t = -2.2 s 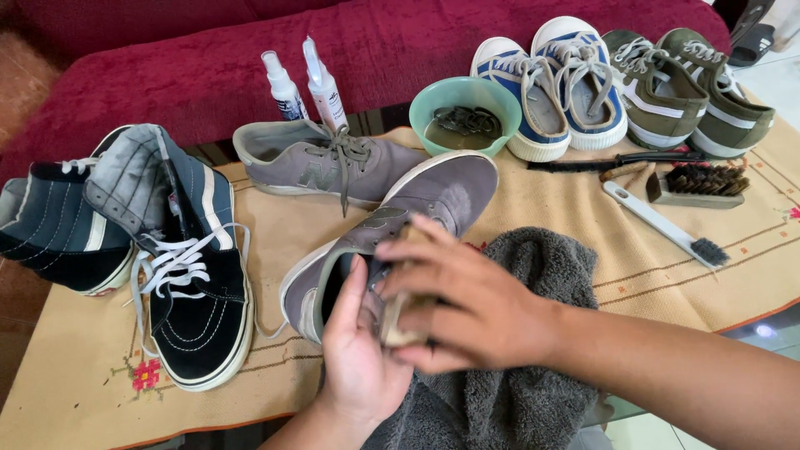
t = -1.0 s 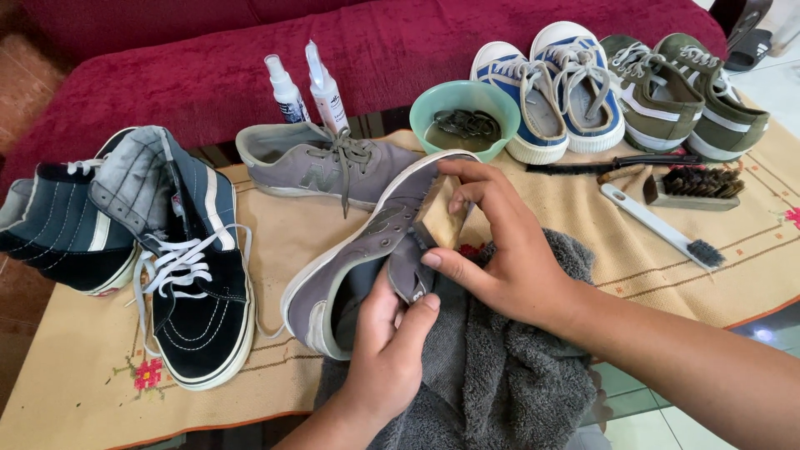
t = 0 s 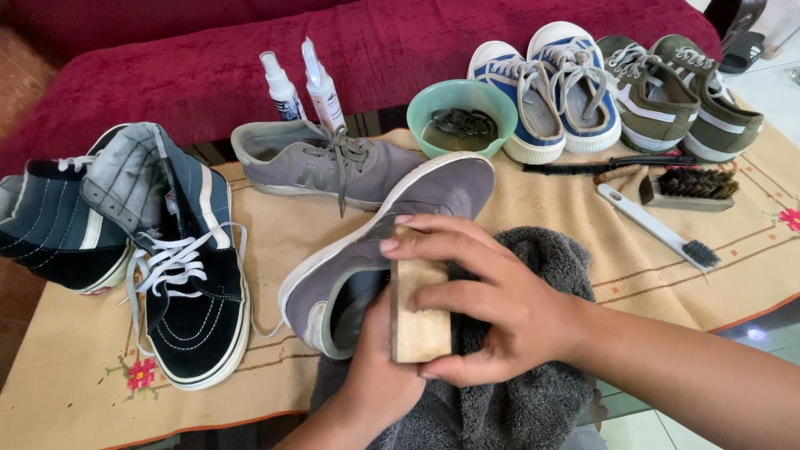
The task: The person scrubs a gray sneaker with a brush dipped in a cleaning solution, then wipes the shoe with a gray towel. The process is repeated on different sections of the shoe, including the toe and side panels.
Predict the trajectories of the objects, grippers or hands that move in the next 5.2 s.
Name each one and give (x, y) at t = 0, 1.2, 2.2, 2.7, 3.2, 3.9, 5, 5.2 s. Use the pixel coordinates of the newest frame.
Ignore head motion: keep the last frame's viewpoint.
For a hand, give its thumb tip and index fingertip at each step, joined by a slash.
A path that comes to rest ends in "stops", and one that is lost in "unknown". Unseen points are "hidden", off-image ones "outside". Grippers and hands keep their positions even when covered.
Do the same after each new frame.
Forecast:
wooden brush with white bristles: (420, 300) (423, 295) (440, 227) (428, 277) (427, 307) (425, 286) (440, 244) (439, 269)
left hand: (425, 289)/(437, 244) (444, 321)/(445, 278) (422, 297)/(424, 230) (435, 312)/(443, 257) (443, 330)/(447, 292) (436, 318)/(442, 260) (430, 296)/(454, 262) (425, 309)/(450, 259)
right hand: (429, 370)/(408, 306) (426, 368)/(421, 302) (429, 268)/(449, 227) (430, 344)/(433, 286) (438, 377)/(428, 319) (428, 354)/(429, 294) (434, 292)/(445, 248) (440, 330)/(441, 279)

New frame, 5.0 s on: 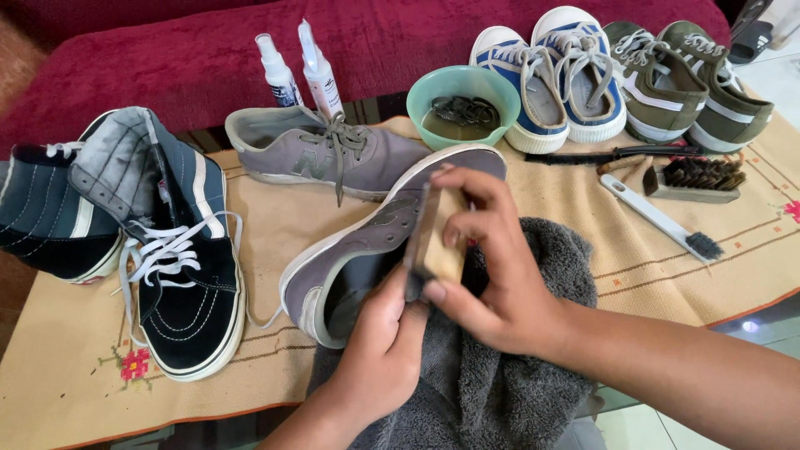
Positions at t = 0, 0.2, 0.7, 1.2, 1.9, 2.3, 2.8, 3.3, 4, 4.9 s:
gray sneaker without laces: (388, 229) (392, 232) (400, 233) (401, 234) (390, 221) (382, 221) (375, 219) (374, 218) (383, 220) (391, 225)
wooden brush with white bristles: (440, 234) (439, 260) (510, 158) (491, 163) (442, 225) (435, 226) (414, 257) (394, 289) (542, 175) (542, 211)
fluffy gray towel: (488, 369) (488, 369) (488, 369) (488, 369) (488, 369) (488, 369) (488, 369) (488, 369) (488, 369) (553, 358)
left hand: (429, 288)/(454, 253) (423, 301)/(450, 250) (409, 279)/(418, 231) (421, 276)/(428, 227) (369, 237)/(393, 208) (369, 241)/(385, 217) (369, 242)/(366, 240) (372, 243)/(381, 230) (348, 244)/(349, 221) (334, 252)/(348, 216)
right hand: (432, 283)/(445, 238) (439, 323)/(440, 270) (549, 158)/(530, 142) (524, 172)/(500, 142) (435, 265)/(441, 196) (416, 268)/(439, 202) (397, 330)/(412, 245) (389, 366)/(381, 290) (527, 125)/(584, 178) (700, 249)/(646, 232)

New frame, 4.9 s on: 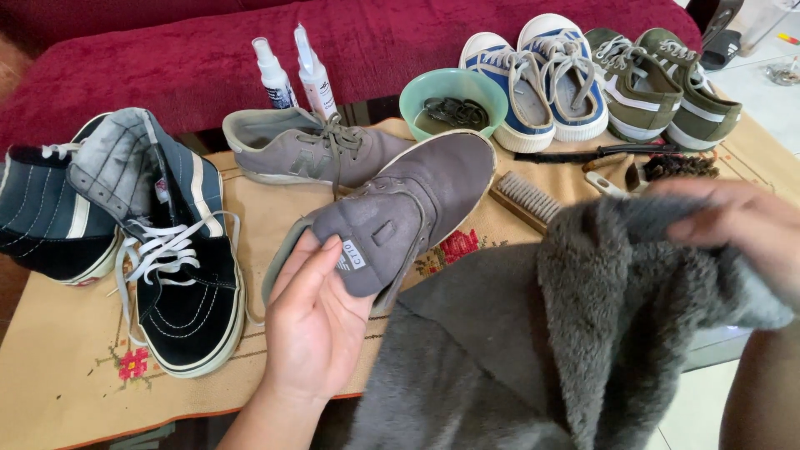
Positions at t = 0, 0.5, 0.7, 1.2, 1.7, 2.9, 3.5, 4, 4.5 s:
gray sneaker without laces: (390, 219) (382, 239) (385, 238) (383, 232) (373, 235) (384, 234) (371, 237) (381, 233) (376, 239)
fluffy gray towel: (550, 325) (514, 338) (510, 337) (508, 336) (514, 333) (510, 357) (502, 352) (504, 357) (499, 349)
left hand: (336, 245)/(348, 211) (366, 263)/(369, 261) (371, 258)/(384, 228) (345, 245)/(357, 211) (378, 239)/(404, 219) (348, 237)/(402, 213) (346, 248)/(417, 210) (313, 246)/(420, 213) (343, 257)/(431, 217)
right hand: (679, 236)/(630, 223) (455, 234)/(442, 185) (459, 254)/(448, 204) (489, 239)/(474, 218) (431, 234)/(424, 212) (436, 307)/(427, 322) (432, 267)/(411, 241) (466, 268)/(434, 266) (435, 252)/(423, 225)

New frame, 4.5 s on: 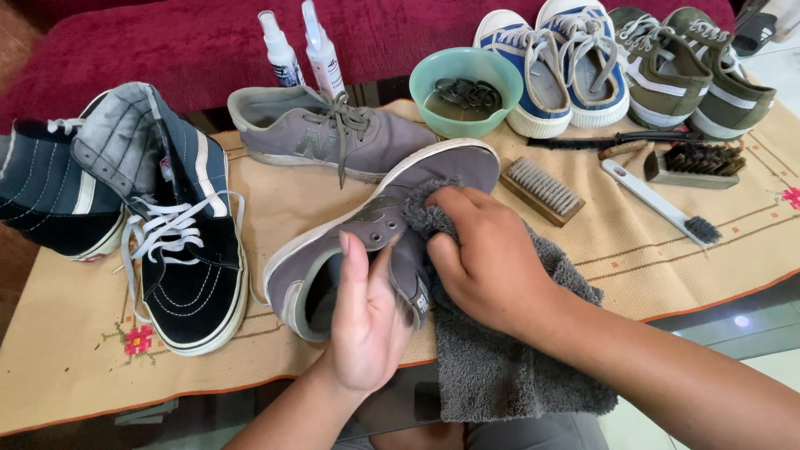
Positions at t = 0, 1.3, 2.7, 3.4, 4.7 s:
gray sneaker without laces: (381, 222) (319, 157) (378, 170) (408, 210) (400, 206)
wooden brush with white bristles: (541, 190) (541, 190) (541, 190) (545, 167) (445, 50)
fluffy gray towel: (506, 340) (495, 293) (467, 308) (463, 297) (463, 297)
left hand: (347, 239)/(440, 201) (151, 201)/(277, 121) (284, 171)/(351, 142) (395, 221)/(431, 194) (342, 201)/(414, 170)
right hand: (442, 238)/(431, 210) (499, 169)/(489, 174) (469, 271)/(439, 238) (531, 196)/(568, 160) (459, 65)/(451, 8)

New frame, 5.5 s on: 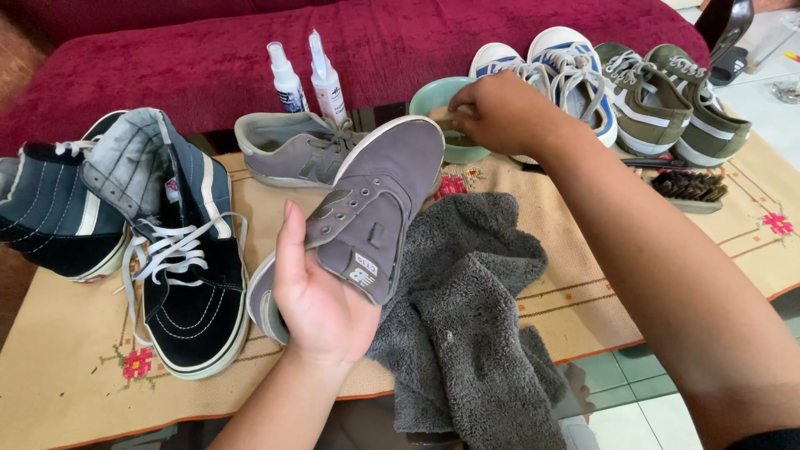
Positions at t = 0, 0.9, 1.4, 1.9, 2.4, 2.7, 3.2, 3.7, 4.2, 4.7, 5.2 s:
gray sneaker without laces: (362, 215) (370, 221) (373, 211) (389, 221) (386, 221) (383, 225) (369, 225) (373, 222) stops
wooden brush with white bristles: (452, 122) (462, 105) (474, 105) (483, 103) (482, 101) (450, 143) (402, 273) (417, 245) (407, 284) (423, 238) (407, 282)
left hand: (290, 207)/(356, 172) (329, 208)/(376, 179) (325, 217)/(370, 179) (394, 243)/(403, 210) (365, 218)/(394, 192) (344, 210)/(389, 183) (334, 211)/(386, 189) (330, 213)/(382, 188) (329, 215)/(389, 198) (331, 209)/(386, 184) (324, 209)/(390, 194)
right hand: (456, 119)/(452, 116) (467, 108)/(470, 95) (479, 115)/(478, 93) (489, 118)/(512, 48) (491, 116)/(500, 71) (462, 177)/(454, 94) (419, 306)/(363, 277) (407, 294)/(382, 243) (412, 353)/(370, 319) (412, 273)/(391, 228) (413, 338)/(376, 298)

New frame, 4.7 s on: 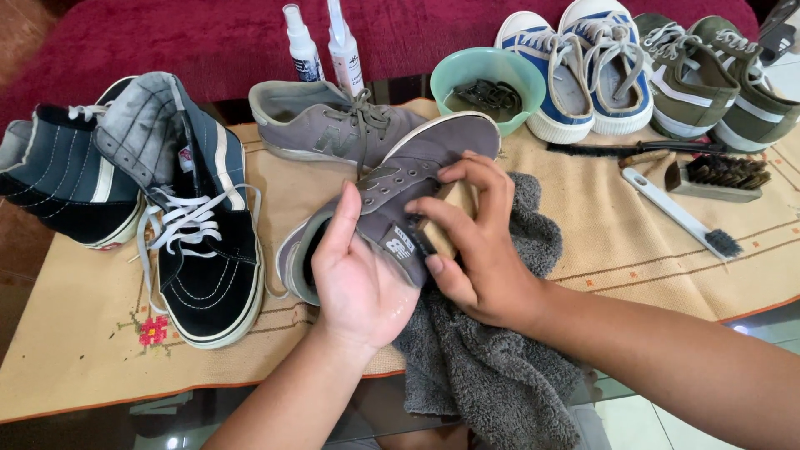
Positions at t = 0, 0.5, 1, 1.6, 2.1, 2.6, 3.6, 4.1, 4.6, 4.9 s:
gray sneaker without laces: (392, 200) (393, 198) (391, 196) (392, 195) (397, 199) (394, 202) (412, 200) (410, 196) (399, 205) (394, 196)
wooden brush with white bristles: (445, 219) (427, 264) (436, 234) (422, 271) (431, 248) (448, 209) (422, 304) (430, 258) (448, 215) (442, 217)
left hand: (349, 185)/(407, 160) (341, 185)/(410, 171) (341, 186)/(404, 163) (339, 183)/(422, 188) (343, 185)/(411, 176) (349, 180)/(403, 159) (360, 180)/(420, 236) (370, 194)/(443, 205) (382, 196)/(442, 161) (335, 202)/(444, 169)
right hand: (433, 255)/(411, 206) (432, 322)/(393, 279) (435, 290)/(394, 230) (426, 352)/(377, 306) (436, 319)/(388, 271) (446, 255)/(409, 186) (436, 374)/(375, 355) (436, 338)/(386, 296) (441, 252)/(408, 184) (439, 265)/(394, 198)

